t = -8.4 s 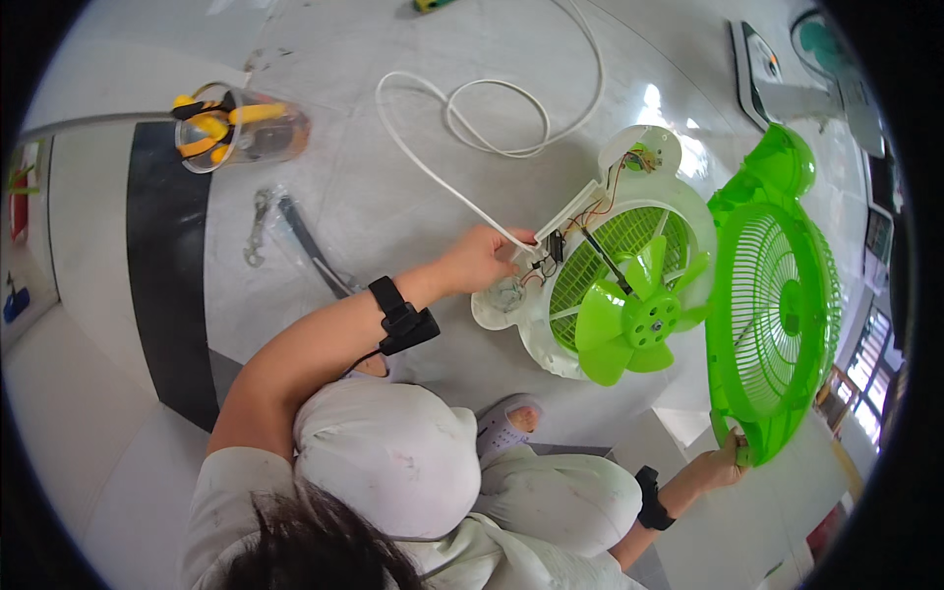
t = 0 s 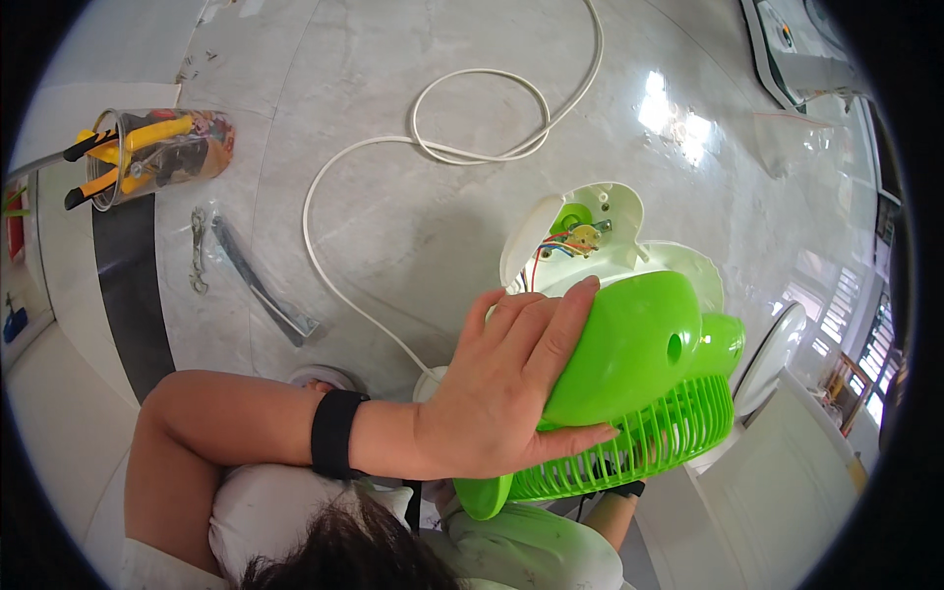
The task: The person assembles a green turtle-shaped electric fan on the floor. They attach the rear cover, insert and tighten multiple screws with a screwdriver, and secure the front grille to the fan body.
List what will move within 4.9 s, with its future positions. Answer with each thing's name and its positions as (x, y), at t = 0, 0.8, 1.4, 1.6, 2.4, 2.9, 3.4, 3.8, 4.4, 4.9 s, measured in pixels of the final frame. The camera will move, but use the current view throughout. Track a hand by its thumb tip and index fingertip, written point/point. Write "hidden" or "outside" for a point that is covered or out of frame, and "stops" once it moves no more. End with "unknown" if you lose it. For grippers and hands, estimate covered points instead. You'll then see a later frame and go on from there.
green rear fan cover with grille: (627, 398) (612, 365) (614, 348) (613, 349) (588, 346) (604, 333) (592, 341) (590, 337) (598, 336) (604, 337)
white fan body with green blades and cord: (590, 251) (614, 329) (614, 325) (614, 325) (571, 318) (565, 314) (559, 334) (587, 337) (599, 330) (629, 349)
left hand: (602, 429)/(586, 277) (590, 323)/(549, 199) (577, 279)/(518, 165) (571, 278)/(524, 164) (560, 218)/(551, 173) (435, 365)/(420, 332) (457, 433)/(431, 317) (480, 412)/(463, 288) (508, 390)/(484, 301) (542, 405)/(529, 306)

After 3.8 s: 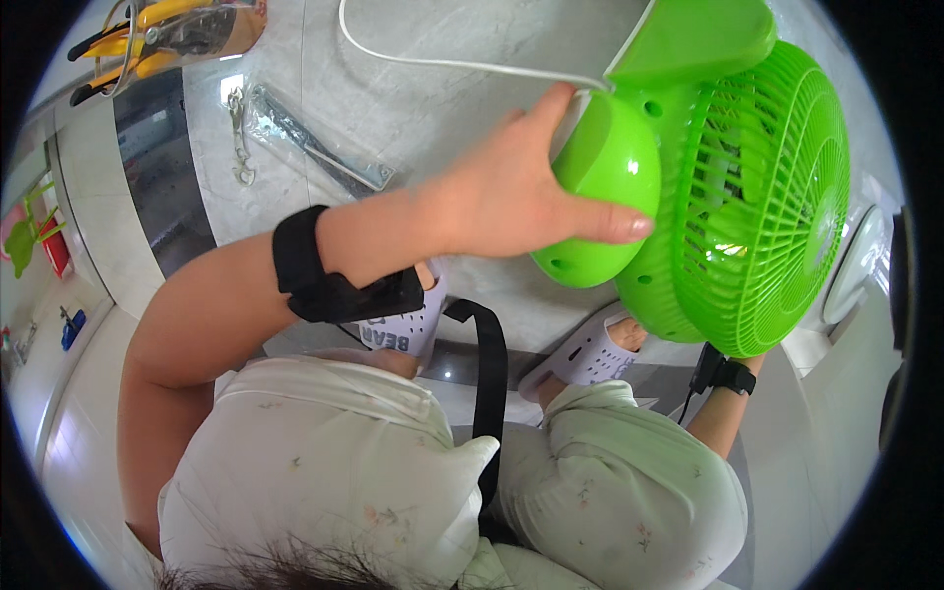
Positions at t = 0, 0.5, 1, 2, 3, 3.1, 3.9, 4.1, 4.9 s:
green rear fan cover with grille: (711, 177) (720, 175) (727, 175) (742, 154) (729, 160) (726, 159) (737, 158) (739, 153) (731, 100)
white fan body with green blades and cord: (708, 177) (721, 168) (755, 189) (599, 50) (586, 53) (583, 52) (602, 71) (607, 68) (705, 97)
left hand: (627, 233)/(573, 91) (675, 176)/(604, 97) (744, 160)/(669, 78) (584, 242)/(614, 44) (572, 219)/(582, 58) (564, 215)/(571, 62) (625, 211)/(533, 61) (619, 205)/(532, 52) (583, 14)/outside
right hand: (778, 291)/(764, 270) (778, 286)/(764, 263) (782, 288)/(769, 265) (786, 275)/(770, 251) (783, 264)/(765, 239) (783, 263)/(765, 238) (774, 270)/(756, 243) (772, 270)/(753, 243) (765, 268)/(751, 238)

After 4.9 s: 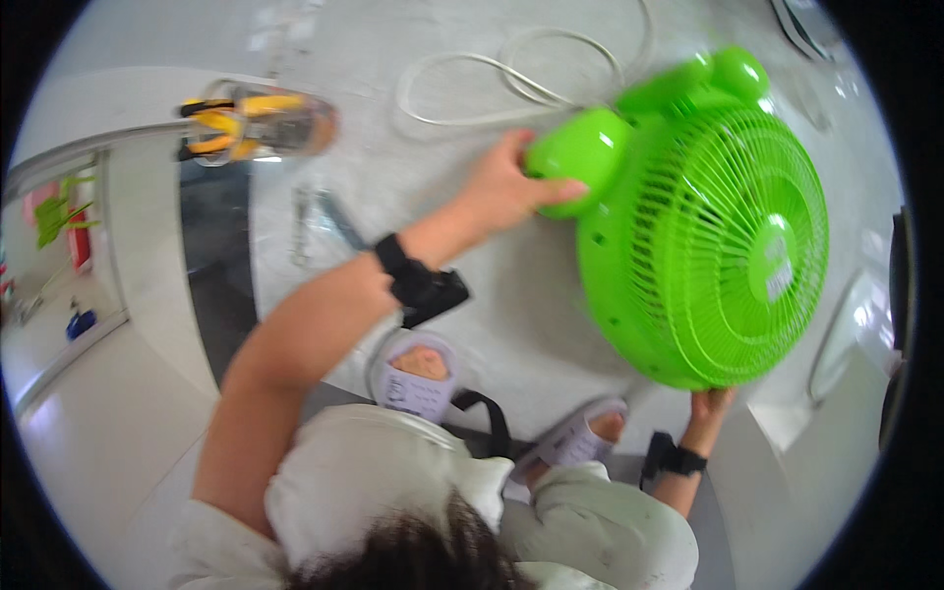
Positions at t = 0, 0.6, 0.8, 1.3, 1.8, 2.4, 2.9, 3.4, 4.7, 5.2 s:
clear plastic cup of tools: (265, 125) (265, 125) (265, 123) (372, 6) stops
small metal screw: hidden hidden hidden hidden (284, 68) (513, 209) (584, 209) (581, 205) (580, 209) hidden
left hand: (580, 187)/(548, 143) (386, 98)/(373, 87) (334, 128)/(298, 118) (359, 64)/(345, 43) (296, 77)/(295, 79) (493, 190)/(500, 188) (580, 206)/(584, 207) (572, 203)/(572, 198) (560, 219)/(572, 201) (532, 216)/(549, 201)
right hand: (735, 362)/(724, 338) (725, 361)/(712, 342) (726, 370)/(711, 342) (716, 365)/(705, 346) (717, 375)/(708, 348) stops

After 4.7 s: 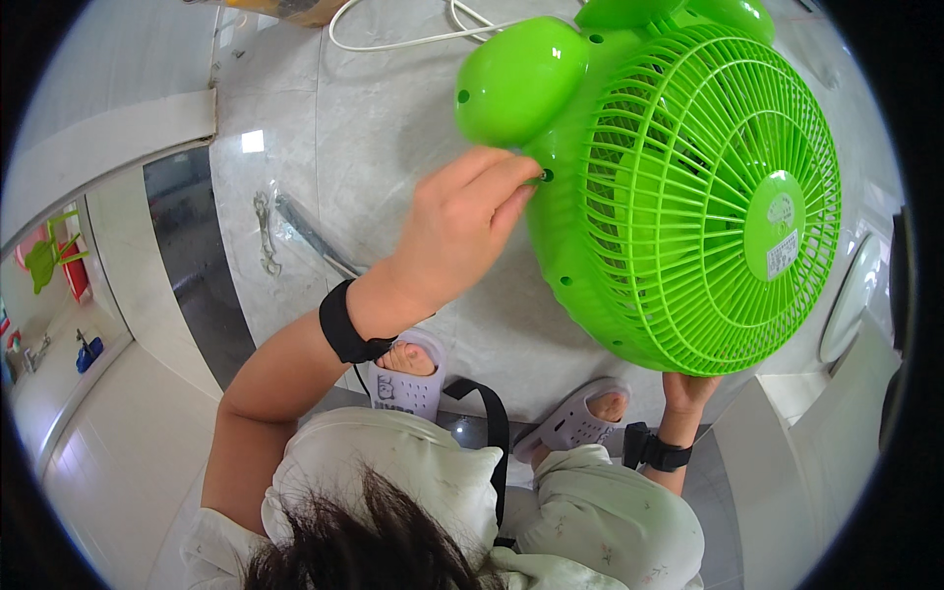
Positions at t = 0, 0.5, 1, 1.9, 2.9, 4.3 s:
green rear fan cover with grille: (679, 184) (679, 186) (688, 191) (666, 263) stops
white fan body with green blades and cord: (656, 177) (657, 180) (665, 190) (654, 252) stops
few small metal screws: hidden hidden (226, 64) (512, 354) (531, 358) (581, 372)
left hand: (521, 191)/(531, 169) (487, 191)/(503, 172) (236, 78)/(227, 63) (497, 351)/(505, 342) (552, 286)/(557, 277) (584, 360)/(596, 356)
right hand: (727, 350)/(709, 317) (727, 349)/(710, 317) (729, 345)/(712, 313) (576, 401)/(555, 400) (533, 348)/(524, 378) (571, 371)/(561, 370)

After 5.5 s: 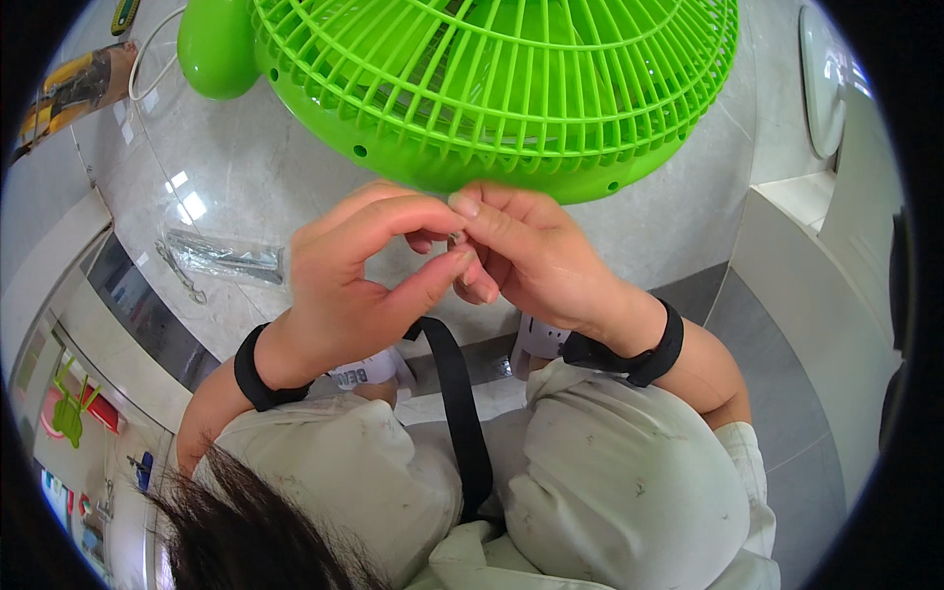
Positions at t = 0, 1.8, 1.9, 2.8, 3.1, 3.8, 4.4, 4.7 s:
small metal screw: hidden hidden hidden (93, 166) (96, 163) (229, 229) (429, 257) (411, 250)
left hand: (447, 240)/(452, 222) (444, 227)/(479, 194) (444, 225)/(478, 192) (109, 174)/(100, 167) (101, 161)/(103, 162) (214, 234)/(211, 226) (413, 261)/(410, 249) (392, 253)/(378, 241)
right hand: (467, 198)/(454, 246) (650, 250)/(659, 238) (728, 231)/(728, 220) unknown

